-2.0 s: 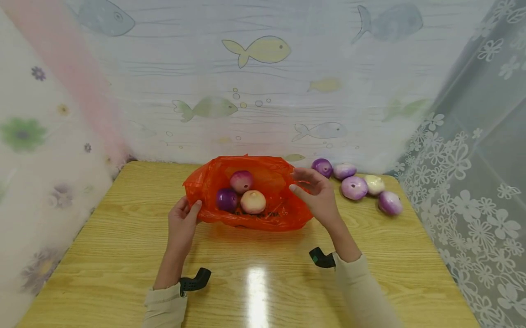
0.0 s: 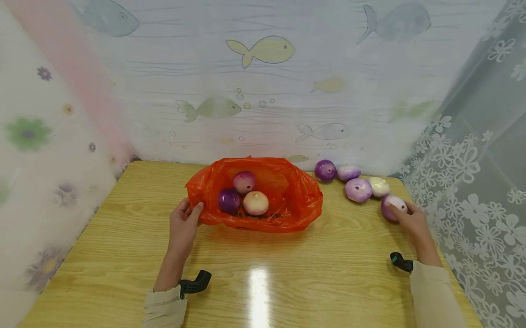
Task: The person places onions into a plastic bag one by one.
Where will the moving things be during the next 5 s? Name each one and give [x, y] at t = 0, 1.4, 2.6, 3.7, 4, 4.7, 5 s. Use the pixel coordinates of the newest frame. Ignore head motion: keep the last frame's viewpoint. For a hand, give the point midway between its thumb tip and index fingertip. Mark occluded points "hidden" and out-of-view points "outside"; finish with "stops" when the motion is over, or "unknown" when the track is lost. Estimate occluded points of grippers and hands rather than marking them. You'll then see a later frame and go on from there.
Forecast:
pale lilac-white onion: [394, 208] [389, 209] [350, 206] [319, 207] [298, 203] [276, 186] [272, 183]
right hand: [395, 203] [389, 209] [350, 208] [319, 210] [300, 204] [277, 186] [273, 183]

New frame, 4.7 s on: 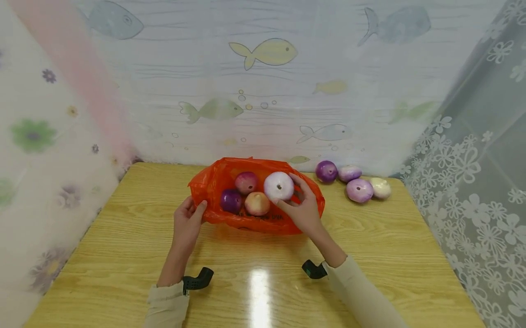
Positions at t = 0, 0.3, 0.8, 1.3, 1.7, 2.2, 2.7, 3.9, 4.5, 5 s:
pale lilac-white onion: [279, 187] [274, 184] [271, 180] [267, 180] [265, 177] [274, 182] stops
right hand: [279, 187] [275, 184] [272, 179] [268, 180] [266, 177] [268, 179] [270, 184] [342, 182] [365, 185] [362, 189]

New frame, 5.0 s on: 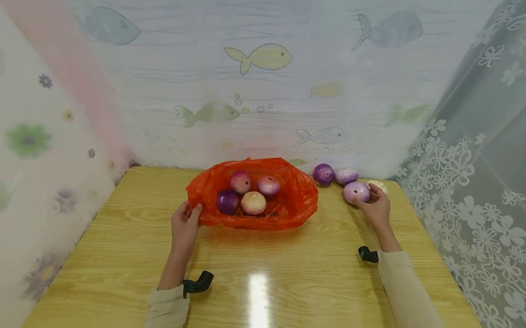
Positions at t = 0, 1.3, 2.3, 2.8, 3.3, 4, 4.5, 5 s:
light purple onion: [356, 193] [356, 197] [340, 202] [332, 202] [310, 199] [277, 190] [276, 192] [276, 196]
right hand: [359, 191] [355, 195] [338, 203] [331, 204] [311, 202] [277, 188] [274, 189] [272, 193]

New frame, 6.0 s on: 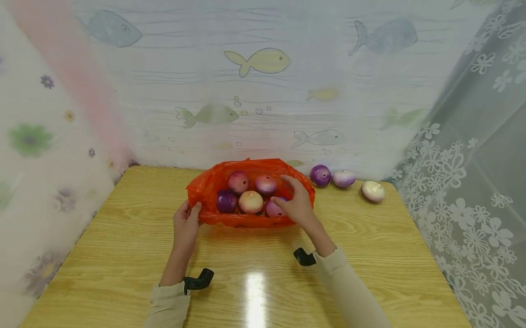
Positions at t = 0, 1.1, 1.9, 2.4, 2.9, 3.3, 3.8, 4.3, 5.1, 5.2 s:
dark purple onion: [321, 176] [321, 176] [321, 176] [321, 176] [320, 176] [321, 174] [320, 175] [323, 170] [320, 162] [318, 162]
right hand: [274, 187] [320, 192] [325, 194] [324, 184] [322, 180] [320, 176] [319, 175] [323, 171] [319, 163] [317, 164]

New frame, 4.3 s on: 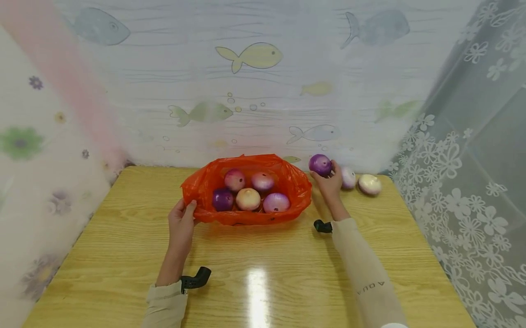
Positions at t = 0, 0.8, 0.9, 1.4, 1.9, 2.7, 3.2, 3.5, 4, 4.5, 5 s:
dark purple onion: [320, 165] [315, 157] [314, 158] [284, 177] [267, 185] [249, 185] [242, 184] [239, 183] [236, 186] stops
right hand: [319, 166] [315, 158] [313, 159] [285, 178] [268, 186] [248, 184] [242, 184] [239, 183] [239, 182] [243, 179] [273, 168]

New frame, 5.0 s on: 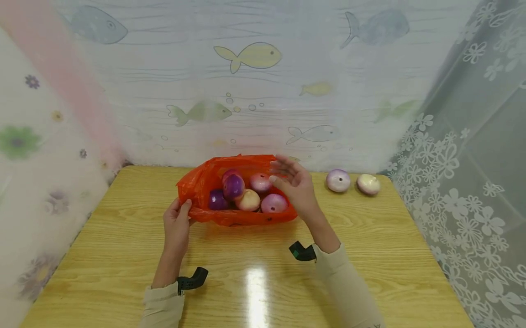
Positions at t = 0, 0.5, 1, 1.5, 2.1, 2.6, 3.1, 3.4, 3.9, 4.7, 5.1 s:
white and purple onion: [338, 181] [338, 181] [338, 181] [338, 181] [339, 180] [336, 179] [328, 173] [319, 170] [309, 167] [283, 169] [279, 188]
left hand: [189, 195] [189, 195] [189, 195] [190, 197] [190, 196] [190, 194] [189, 187] [189, 184] [189, 180] [189, 181] [189, 193]
right hand: [271, 168] [312, 168] [338, 179] [345, 185] [340, 181] [337, 180] [334, 175] [329, 174] [323, 174] [300, 178] [285, 191]

